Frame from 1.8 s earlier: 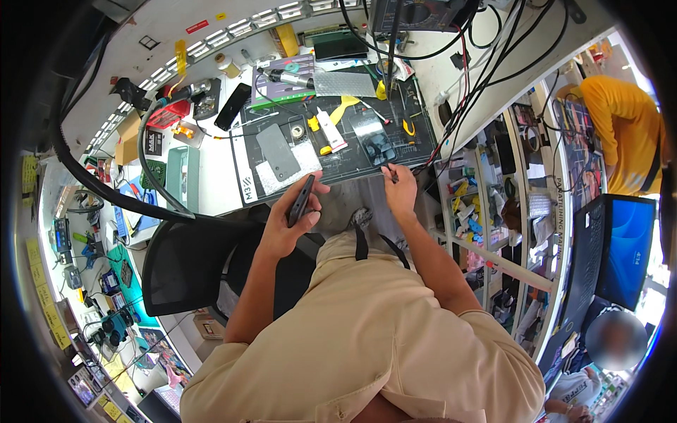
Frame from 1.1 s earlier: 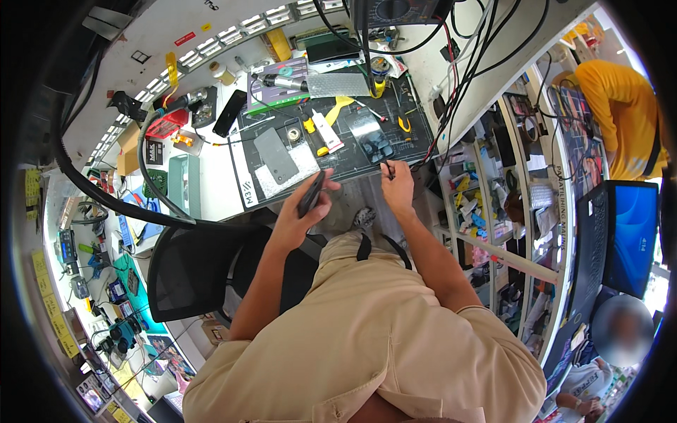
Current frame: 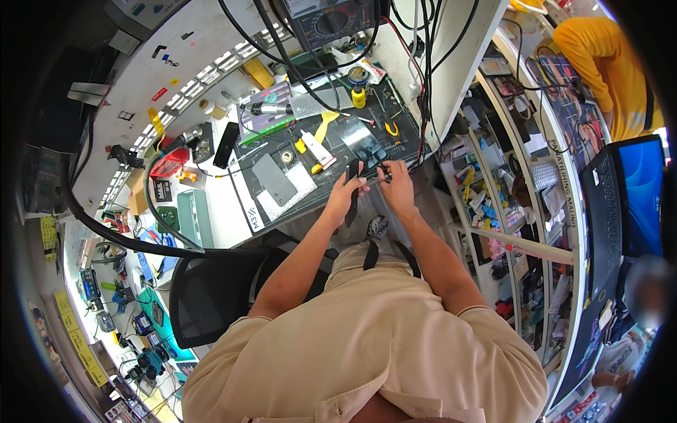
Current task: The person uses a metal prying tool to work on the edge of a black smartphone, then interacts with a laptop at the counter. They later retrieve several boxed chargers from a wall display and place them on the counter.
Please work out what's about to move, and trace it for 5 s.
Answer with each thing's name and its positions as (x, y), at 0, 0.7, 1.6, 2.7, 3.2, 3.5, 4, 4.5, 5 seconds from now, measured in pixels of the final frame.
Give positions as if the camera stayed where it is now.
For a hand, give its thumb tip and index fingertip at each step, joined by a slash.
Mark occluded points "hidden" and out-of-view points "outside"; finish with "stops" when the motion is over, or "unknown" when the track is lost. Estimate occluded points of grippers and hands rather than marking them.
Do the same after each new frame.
black smartphone: (352, 171) (348, 173) (424, 212) (449, 219) (435, 211) (432, 212) (450, 218) (456, 217) (453, 169)
metal tweezers (prying tool): (385, 173) (397, 176) (499, 249) (499, 237) (490, 223) (488, 225) (513, 191) (515, 198) (522, 201)
black charging cable: (380, 167) (387, 171) (470, 227) (479, 227) (469, 222) (466, 225) (482, 228) (483, 235) (485, 222)
left hand: (361, 179)/(362, 166) (359, 182)/(356, 161) (425, 220)/(454, 178) (439, 241)/(469, 196) (430, 230)/(457, 191) (423, 231)/(455, 188) (438, 237)/(494, 181) (434, 228)/(509, 188) (394, 217)/(373, 121)
right hand: (379, 172)/(385, 167) (386, 177)/(389, 169) (480, 240)/(487, 227) (485, 234)/(489, 227) (480, 231)/(479, 224) (479, 231)/(476, 225) (496, 192)/(476, 198) (488, 201)/(478, 212) (500, 194)/(479, 188)

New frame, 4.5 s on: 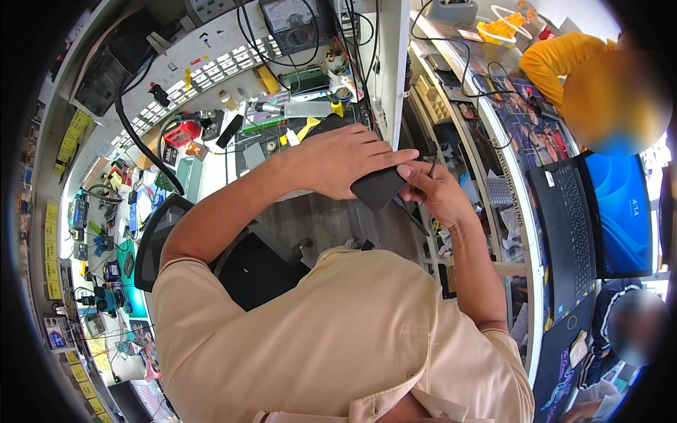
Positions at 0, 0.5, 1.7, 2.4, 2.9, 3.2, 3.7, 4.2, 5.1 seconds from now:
black smartphone: (370, 178) (373, 141) (342, 133) (351, 123) (355, 125) (359, 133) (371, 135) (411, 139) (455, 173)
metal tweezers (prying tool): (432, 170) (443, 177) (411, 211) (413, 213) (412, 209) (413, 208) (415, 207) (443, 224) (553, 292)
black charging cable: (400, 202) (404, 193) (379, 188) (384, 186) (384, 188) (388, 190) (393, 192) (424, 200) (462, 230)
left hand: (355, 190)/(416, 151) (289, 128)/(304, 91) (288, 122)/(355, 97) (298, 106)/(371, 88) (299, 108)/(375, 91) (311, 115)/(380, 100) (330, 117)/(389, 104) (366, 111)/(433, 109) (421, 140)/(476, 147)
right hand: (401, 168)/(396, 182) (415, 164)/(402, 164) (391, 206)/(392, 194) (391, 202)/(392, 192) (390, 200)/(393, 190) (393, 200)/(395, 195) (399, 203)/(401, 198) (427, 214)/(432, 205) (566, 288)/(557, 270)

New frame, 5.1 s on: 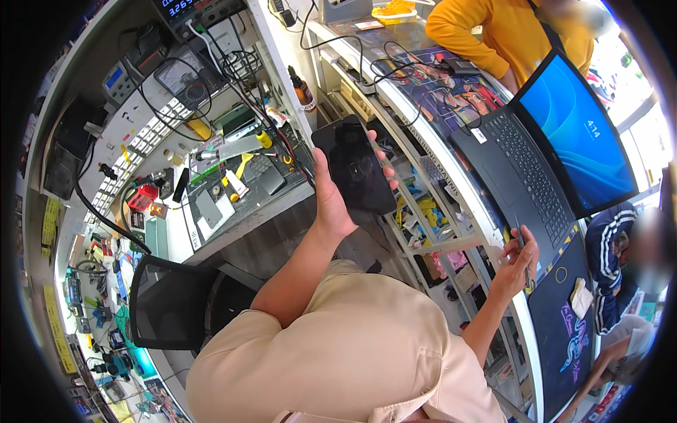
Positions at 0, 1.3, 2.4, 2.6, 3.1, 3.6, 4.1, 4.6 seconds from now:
black smartphone: (354, 167) (305, 166) (315, 166) (317, 168) (317, 165) (320, 169) (315, 166) (314, 166)
metal tweezers (prying tool): (523, 252) (545, 249) stops
black charging cable: (380, 220) (316, 218) stops
left hand: (306, 148)/(371, 133) (266, 143)/(329, 137) (281, 140)/(343, 143) (285, 141)/(344, 145) (288, 141)/(343, 144) (289, 141)/(346, 146) (280, 138)/(342, 142) (280, 140)/(341, 143)
right hand: (535, 244)/(522, 227) (559, 255)/(549, 236) (566, 261)/(557, 241) (565, 263)/(557, 244) (561, 260)/(554, 243) stops

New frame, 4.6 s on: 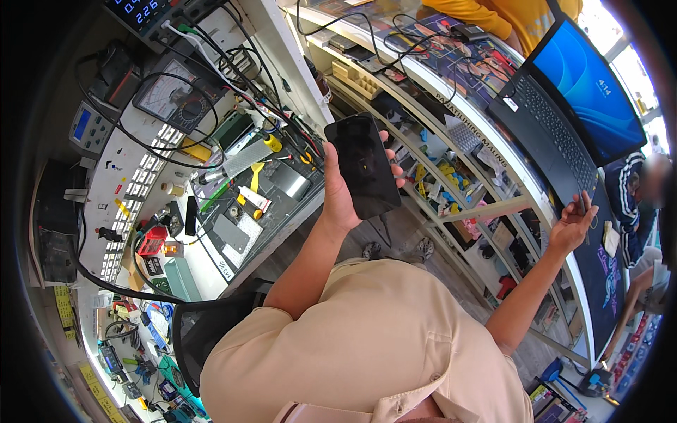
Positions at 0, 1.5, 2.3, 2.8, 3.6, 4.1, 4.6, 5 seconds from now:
black smartphone: (363, 166) (354, 164) (337, 160) (346, 157) (341, 159) (358, 167) stops
metal tweezers (prying tool): (580, 205) (577, 210) (587, 309) (590, 301) (590, 291) (601, 260) (596, 260) (591, 257)
black charging cable: (382, 219) (371, 218) (356, 209) (364, 207) (360, 210) (379, 221) stops
left hand: (316, 144)/(383, 134) (305, 141)/(366, 129) (295, 137)/(349, 124) (303, 133)/(359, 121) (298, 139)/(353, 124) (307, 147)/(377, 135) (315, 140)/(383, 130) (322, 143)/(380, 134)
right hand: (596, 209)/(583, 192) (592, 208)/(576, 189) (592, 312)/(596, 304) (595, 305)/(599, 301) (598, 287)/(597, 278) (610, 273)/(604, 249) (609, 271)/(602, 249) (602, 264)/(597, 246)

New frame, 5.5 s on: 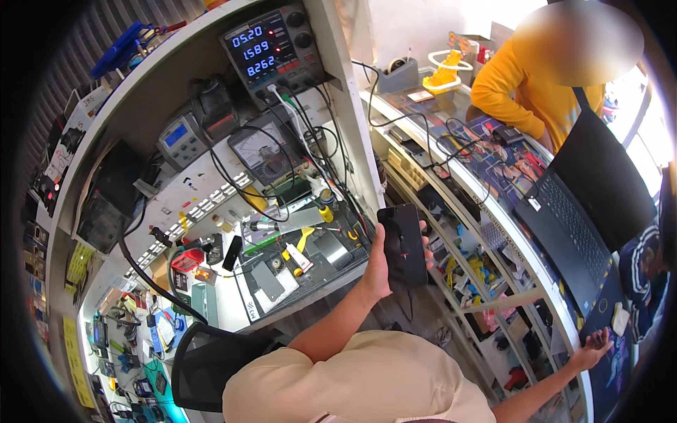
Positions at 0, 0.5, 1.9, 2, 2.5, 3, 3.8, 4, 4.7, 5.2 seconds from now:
black smartphone: (403, 247) (404, 245) (371, 240) (368, 251) (299, 279) (286, 283) (272, 281) (279, 279) hidden hidden
metal tweezers (prying tool): (599, 339) (603, 341) (608, 336) (608, 339) (610, 332) (613, 332) (598, 343) (597, 342) (588, 341) (587, 339)
black charging cable: (410, 293) (409, 292) hidden hidden (325, 293) (313, 293) (294, 294) (305, 298) hidden hidden
left hand: (371, 222)/(422, 223) (370, 218)/(424, 221) (329, 245)/(383, 210) (322, 250)/(375, 225) (277, 281)/(297, 265) (261, 287)/(271, 281) (255, 275)/(253, 278) (286, 273)/(276, 269) (571, 258)/(577, 235) (601, 258)/(596, 249)
right hand: (611, 343)/(607, 328) (613, 345)/(610, 329) (619, 342)/(613, 325) (620, 340)/(614, 323) (623, 332)/(616, 318) (623, 329)/(616, 316) (610, 343)/(602, 327) (610, 343)/(601, 327) (602, 338)/(590, 328) (602, 333)/(585, 325)

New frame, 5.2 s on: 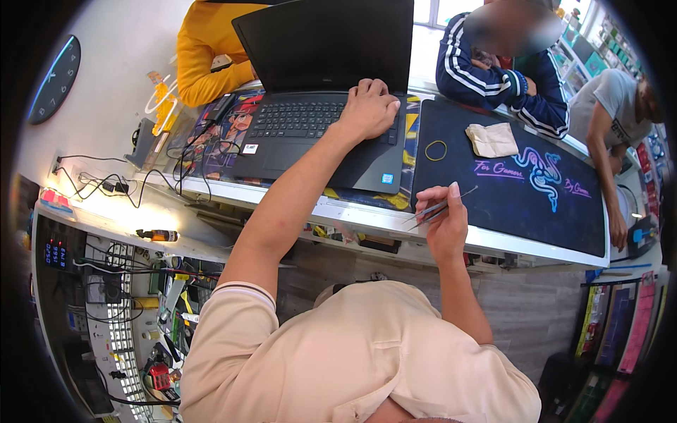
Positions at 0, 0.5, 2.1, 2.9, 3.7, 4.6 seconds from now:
metal tweezers (prying tool): (439, 207) (444, 207) (458, 188) (460, 188) (456, 184) (439, 195)
left hand: (399, 108)/(394, 103) (338, 150)/(339, 133) (388, 103)/(398, 101) (388, 108)/(391, 104) (393, 105)/(392, 101) (322, 155)/(322, 141)
right hand: (460, 185)/(421, 196) (463, 184)/(428, 197) (474, 178)/(447, 174) (470, 180)/(451, 168) (461, 174)/(446, 161) (429, 183)/(420, 175)

